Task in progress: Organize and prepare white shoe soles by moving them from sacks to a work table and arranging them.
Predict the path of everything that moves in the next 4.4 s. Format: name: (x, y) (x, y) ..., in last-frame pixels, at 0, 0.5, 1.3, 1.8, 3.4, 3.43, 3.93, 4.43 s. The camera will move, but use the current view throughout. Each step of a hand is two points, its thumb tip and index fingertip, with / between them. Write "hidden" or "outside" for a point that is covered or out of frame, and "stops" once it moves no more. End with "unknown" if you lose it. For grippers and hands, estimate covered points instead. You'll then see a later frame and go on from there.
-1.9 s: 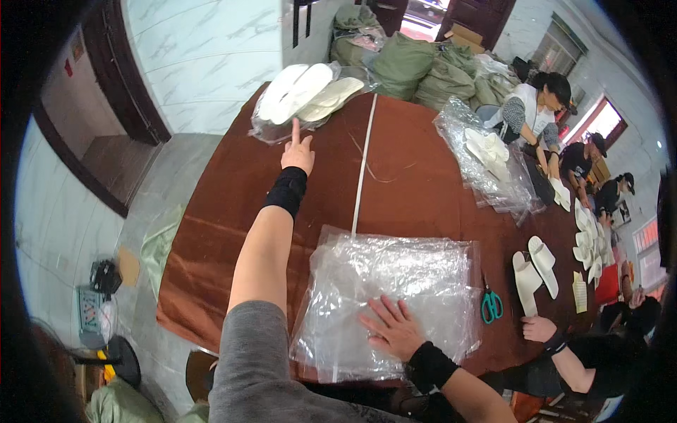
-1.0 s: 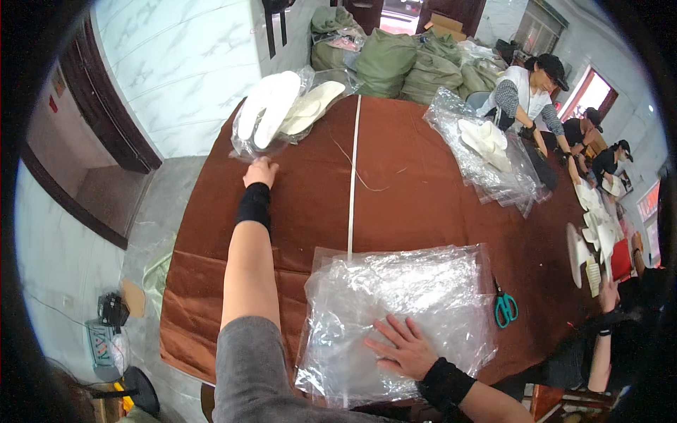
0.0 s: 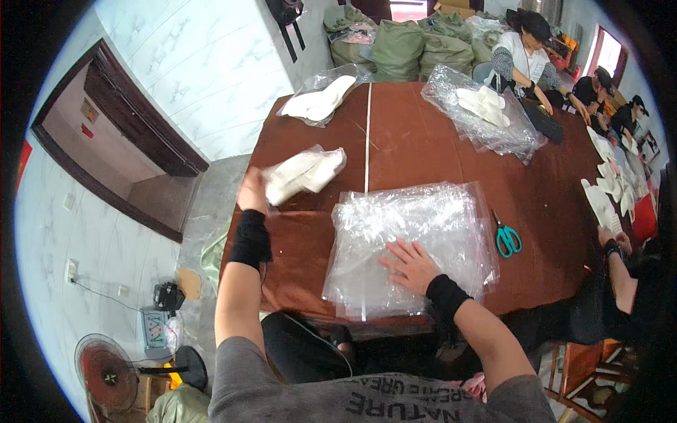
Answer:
pair of white slippers: (304, 174) (262, 221) (369, 229) (415, 255) (409, 239) (408, 239) (529, 194) (422, 249)
clear plastic bag: (299, 177) (323, 221) (386, 230) (426, 251) (405, 258) (405, 258) (406, 254) (407, 249)
left hand: (265, 174)/(258, 178) (379, 142)/(387, 145) (381, 250)/(387, 248) (353, 240)/(352, 237) (361, 252)/(354, 231) (362, 253)/(354, 231) unknown
right hand: (393, 277)/(383, 258) (391, 272)/(383, 252) (387, 272)/(386, 255) (396, 279)/(395, 261) (436, 236)/(446, 227) (436, 237)/(444, 229) (550, 196)/(564, 190) (449, 254)/(456, 245)

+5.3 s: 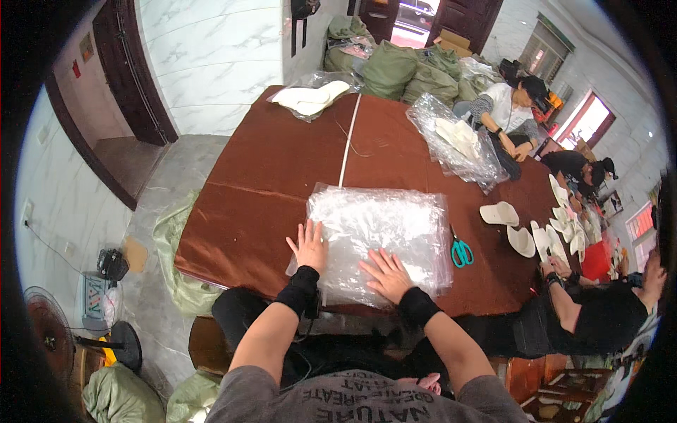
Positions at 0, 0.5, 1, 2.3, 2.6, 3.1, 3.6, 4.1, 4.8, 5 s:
bagged pair of white slippers: (311, 96) (311, 96) (313, 98) (422, 175) (411, 247) (389, 241) (364, 234) (367, 242) (378, 240) (366, 242)
open green woven sack: (195, 399) (195, 399) (195, 399) (195, 399) (195, 399) (195, 399) (195, 399) outside outside outside
left hand: (322, 239)/(316, 221) (303, 160)/(300, 151) (311, 137)/(303, 126) (332, 116)/(340, 122) (226, 242)/(228, 227) (205, 409)/(205, 405) outside outside outside outside
right hand: (369, 284)/(363, 262) (369, 290)/(363, 269) (366, 298)/(361, 274) (364, 281)/(359, 262) (367, 280)/(367, 265) (380, 258)/(366, 240) (374, 254)/(368, 243) (362, 269)/(348, 254) (377, 268)/(365, 249) (372, 268)/(358, 251)

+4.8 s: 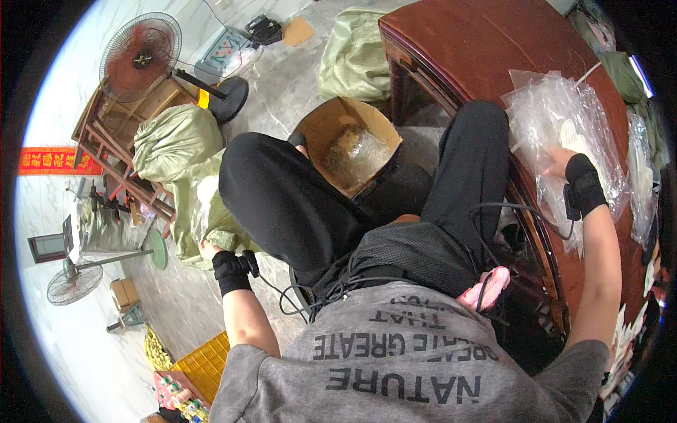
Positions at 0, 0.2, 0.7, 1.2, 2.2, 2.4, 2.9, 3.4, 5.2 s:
bagged pair of white slippers: (574, 146) (564, 138) (564, 140) (568, 141) (571, 153) (571, 152) (564, 139) (564, 140) (615, 137)
open green woven sack: (206, 217) (191, 219) (202, 215) (212, 203) (230, 196) stops
left hand: (204, 244)/(201, 239) (194, 249)/(192, 244) (222, 240)/(221, 236) (234, 236)/(236, 236) (238, 228)/(237, 230) (242, 220)/(237, 222) (240, 214)/(226, 214) (362, 195)/(367, 190) (303, 51)/(306, 56)
right hand: (544, 171)/(544, 150) (539, 169)/(537, 145) (539, 171)/(541, 150) (537, 171)/(537, 151) (537, 170)/(541, 153) (538, 172)/(543, 156) (542, 174)/(545, 156) (548, 183)/(557, 172) (373, 22)/(378, 24)

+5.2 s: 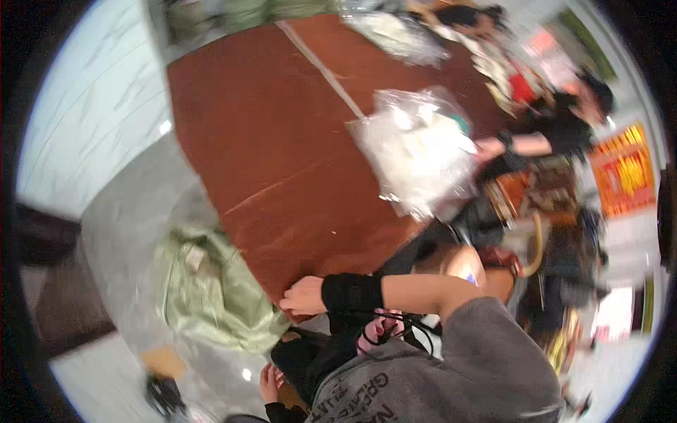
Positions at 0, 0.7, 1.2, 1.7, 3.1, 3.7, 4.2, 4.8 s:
frayed green woven sack: (212, 291) (212, 291) (242, 272) (233, 275) hidden (446, 6) (375, 94) (284, 91)
left hand: (273, 362)/(271, 357) (214, 315)/(206, 307) (216, 273)/(200, 266) (208, 324)/(201, 319) (105, 376)/(96, 353) unknown
right hand: (299, 311)/(295, 304) (284, 308)/(289, 299) (293, 307)/(305, 305) (306, 320)/(313, 310) unknown

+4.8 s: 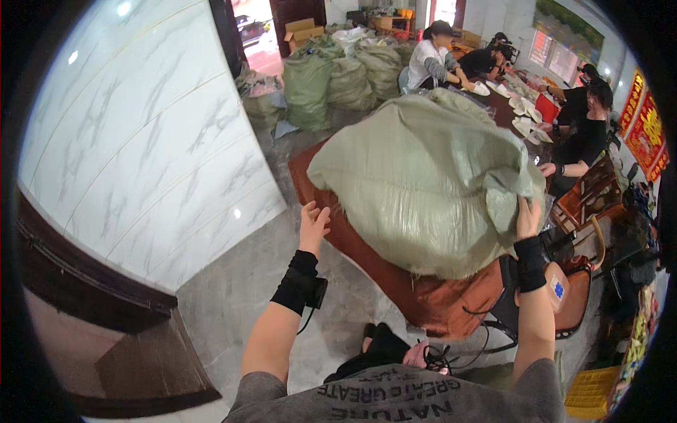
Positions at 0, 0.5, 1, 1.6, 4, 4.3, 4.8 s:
frayed green woven sack: (428, 185) (444, 163) (413, 107) (449, 90) (384, 212) (385, 222) (384, 225)
left hand: (327, 208)/(314, 201) (371, 133)/(367, 145) (433, 43)/(430, 53) (401, 133)/(419, 157) (379, 129)/(372, 119) (395, 123)/(390, 113) (383, 131)/(379, 122)
right hand: (521, 197)/(522, 189) (525, 184)/(528, 173) (464, 77)/(454, 72) (468, 89)/(478, 87) (374, 206)/(390, 199) (386, 197)/(395, 192) (394, 194)/(401, 195)

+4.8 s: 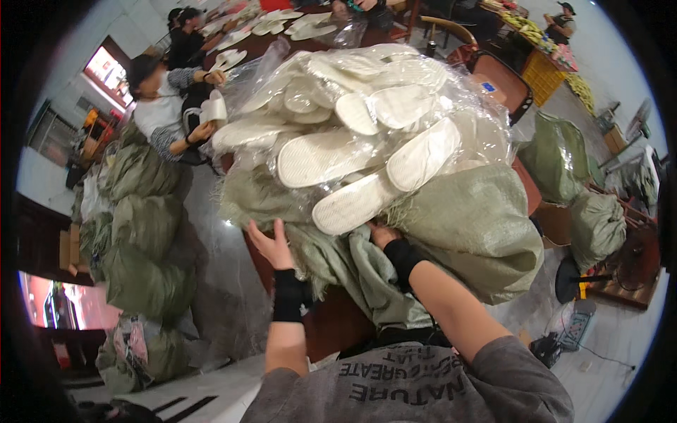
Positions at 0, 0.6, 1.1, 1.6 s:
frayed green woven sack: (413, 249) (422, 303) (488, 321) (529, 332)
left hand: (282, 217)/(255, 217) (292, 276)/(290, 266) (304, 272)/(289, 263) (376, 272)/(372, 257)
right hand: (372, 226)/(369, 217) (474, 340)/(457, 334) (614, 358)/(608, 354) unknown

